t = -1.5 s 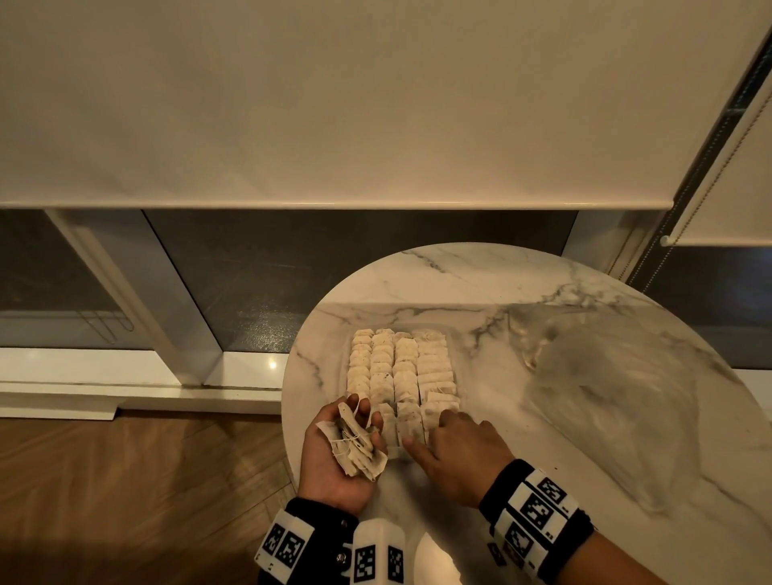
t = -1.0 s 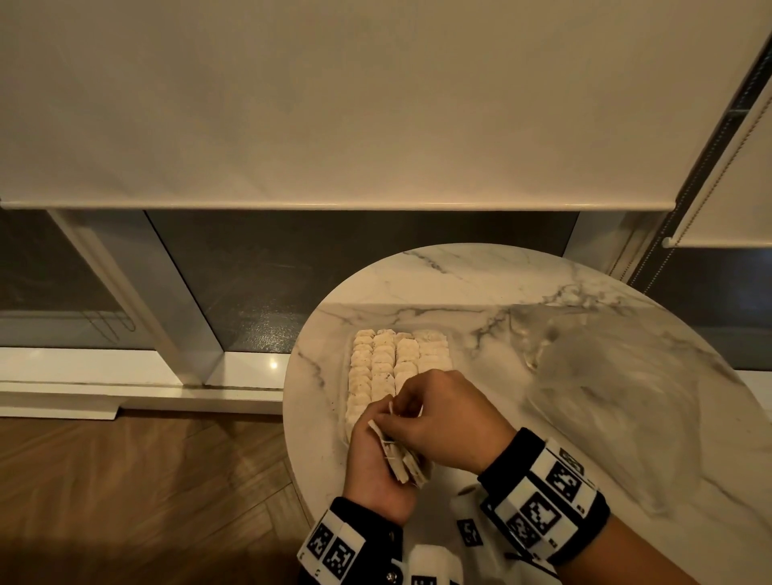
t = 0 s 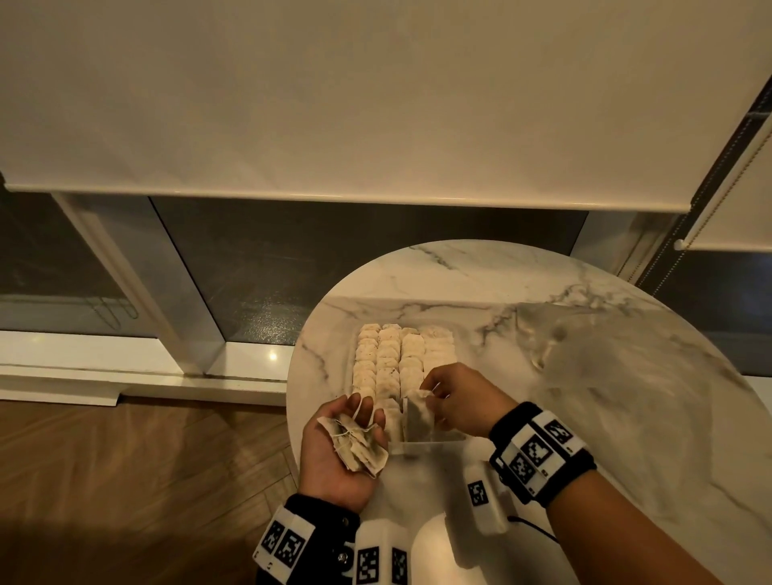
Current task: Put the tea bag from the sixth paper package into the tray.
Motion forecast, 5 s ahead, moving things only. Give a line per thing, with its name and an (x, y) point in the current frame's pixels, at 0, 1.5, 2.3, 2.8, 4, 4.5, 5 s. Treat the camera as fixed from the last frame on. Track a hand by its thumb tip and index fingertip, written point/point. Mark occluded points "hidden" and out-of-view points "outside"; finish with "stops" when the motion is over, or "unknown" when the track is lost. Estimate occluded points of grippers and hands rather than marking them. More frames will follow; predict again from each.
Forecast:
bunch of tea bags: (355, 444) (366, 436) (382, 442) (392, 449) (365, 444) (362, 443) (327, 438)
white tea bag: hidden hidden hidden (401, 420) (424, 365) (417, 391) (401, 417)
left hand: (355, 395)/(364, 394) (369, 392)/(382, 393) (385, 396)/(398, 401) (393, 398)/(417, 391) (376, 395)/(383, 391) (375, 399)/(378, 397) (339, 398)/(339, 398)
right hand: (429, 397)/(421, 398) (392, 445)/(392, 440) (393, 422)/(402, 422) (409, 411)/(406, 419) (425, 400)/(411, 349) (415, 365)/(408, 366) (404, 394)/(406, 396)

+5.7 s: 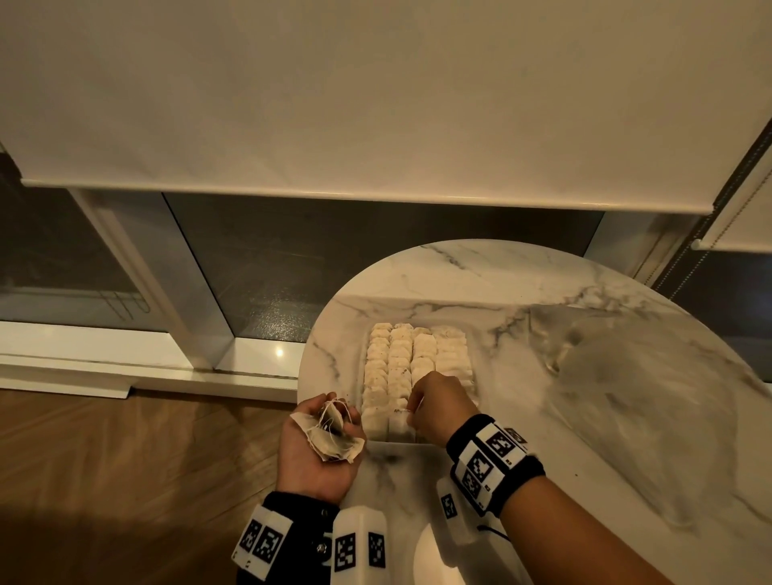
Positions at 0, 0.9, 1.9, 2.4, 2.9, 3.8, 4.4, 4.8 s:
bunch of tea bags: (328, 435) (377, 420) (398, 432) (369, 436) (364, 434) (365, 433) (366, 433) (380, 430)
white tea bag: hidden hidden (420, 375) (486, 331) (463, 421) (455, 410) (463, 419) (463, 419)
left hand: (337, 397)/(339, 398) (402, 399)/(415, 399) (394, 394)/(401, 394) (374, 396)/(374, 398) (365, 393)/(366, 398) (366, 391)/(367, 397) (367, 392)/(369, 396) (385, 391)/(399, 385)
right hand: (414, 416)/(408, 408) (384, 438)/(388, 428) (434, 361)/(432, 371) (505, 319)/(497, 326) (462, 405)/(460, 412) (461, 429)/(468, 442) (443, 441)/(470, 456) (411, 419)/(410, 417)

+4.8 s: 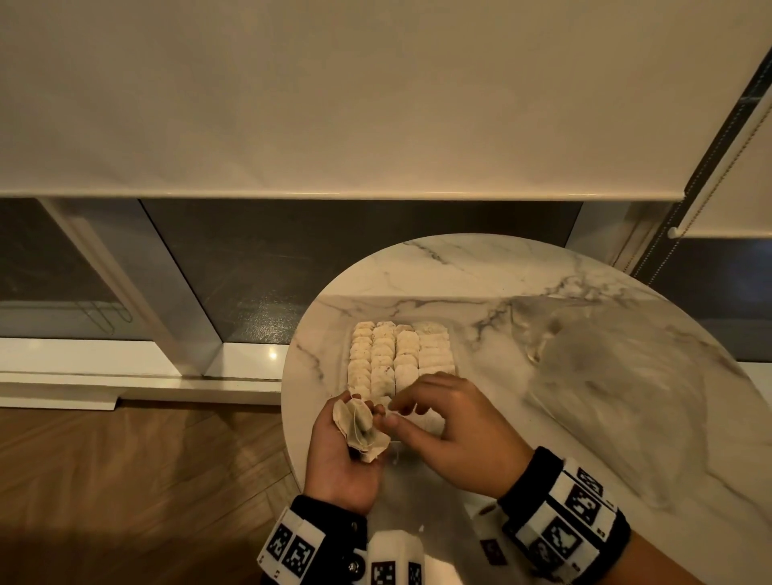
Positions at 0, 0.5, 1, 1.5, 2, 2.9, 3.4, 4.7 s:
bunch of tea bags: (359, 429) (368, 433) (326, 445) (300, 449) (300, 449) (341, 429) hidden hidden
white tea bag: hidden (377, 417) (362, 368) (359, 423) stops
white tea bag: hidden hidden hidden hidden hidden (370, 441) (396, 432) (409, 417)
left hand: (363, 390)/(378, 384) (360, 388)/(384, 378) (307, 396)/(329, 400) (281, 408)/(300, 411) (279, 406)/(301, 408) (323, 381)/(349, 393) (322, 384)/(341, 412) (332, 402)/(355, 407)
right hand: (386, 417)/(388, 415) (375, 402)/(379, 407) (370, 349)/(373, 357) (352, 414)/(347, 416) (378, 402)/(357, 400) (364, 461)/(351, 436) (401, 430)/(397, 424) (419, 419)/(403, 399)

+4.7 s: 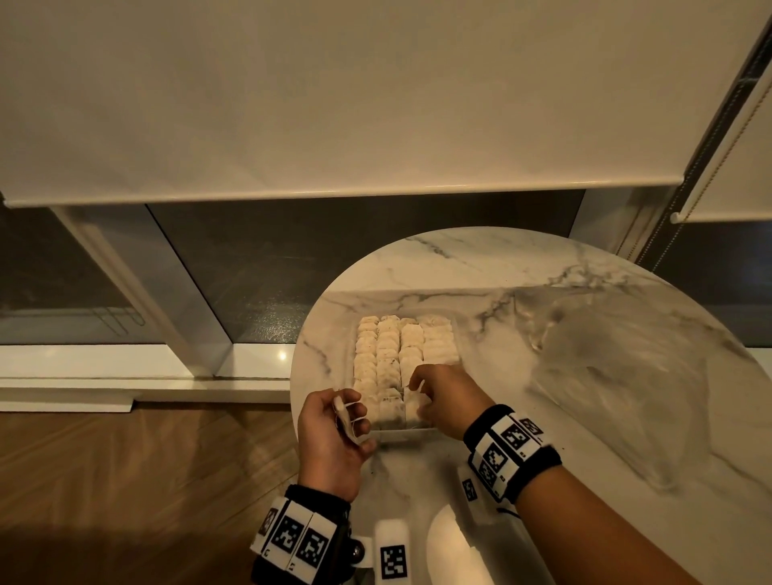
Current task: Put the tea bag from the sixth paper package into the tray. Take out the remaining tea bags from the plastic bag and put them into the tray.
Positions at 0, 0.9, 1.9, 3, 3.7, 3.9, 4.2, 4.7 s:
white tea bag: (345, 421) (377, 384) (399, 382) (388, 405) stops
left hand: (339, 392)/(361, 397) (363, 378)/(365, 370) (336, 392)/(337, 387) (358, 416)/(356, 423) (358, 416)/(356, 422) (357, 414)/(355, 422) (356, 416)/(355, 422) (345, 400)/(331, 404)
right hand: (424, 408)/(409, 389) (387, 391)/(390, 391) (406, 382)/(406, 371) (381, 387)/(386, 386) (387, 392)/(381, 384) (388, 416)/(379, 414) (373, 438)/(383, 437) (420, 412)/(414, 402)

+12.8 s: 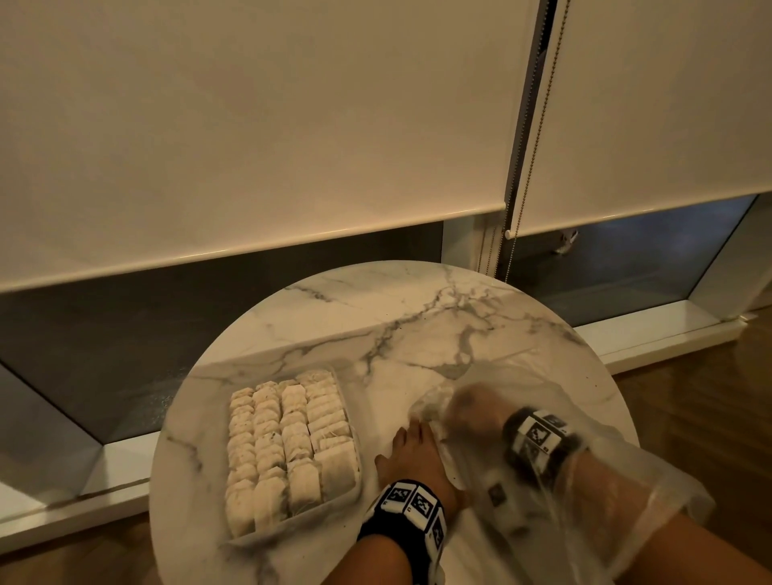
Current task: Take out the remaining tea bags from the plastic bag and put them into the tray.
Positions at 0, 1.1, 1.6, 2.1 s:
clear plastic bag: (555, 470) (557, 476) (545, 463) (516, 427)
left hand: (476, 500)/(421, 421) (477, 492)/(415, 415) (478, 492)/(458, 413) (482, 464)/(480, 434)

